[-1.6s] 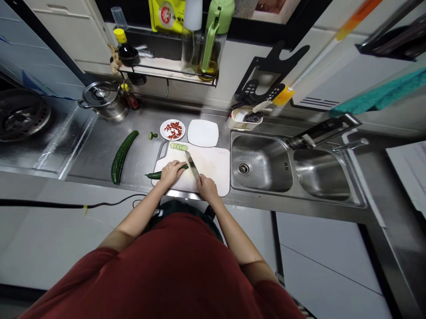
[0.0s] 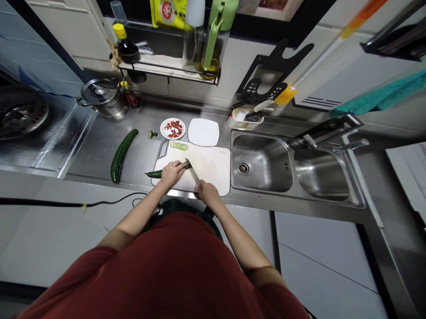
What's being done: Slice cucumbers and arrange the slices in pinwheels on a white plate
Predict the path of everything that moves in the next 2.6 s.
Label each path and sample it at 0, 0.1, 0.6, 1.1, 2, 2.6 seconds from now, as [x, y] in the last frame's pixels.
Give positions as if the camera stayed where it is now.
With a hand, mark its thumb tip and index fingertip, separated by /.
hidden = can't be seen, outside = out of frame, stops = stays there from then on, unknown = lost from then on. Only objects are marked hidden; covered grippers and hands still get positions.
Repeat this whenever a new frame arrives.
steel kitchen knife: [194, 174] [194, 174] [192, 171] [192, 172] [190, 169] [188, 165]
right hand: [201, 187]/[200, 186] [201, 186]/[200, 185] [199, 182]/[198, 182] [199, 182]/[198, 182] [197, 180]/[196, 180] [194, 176]/[193, 176]

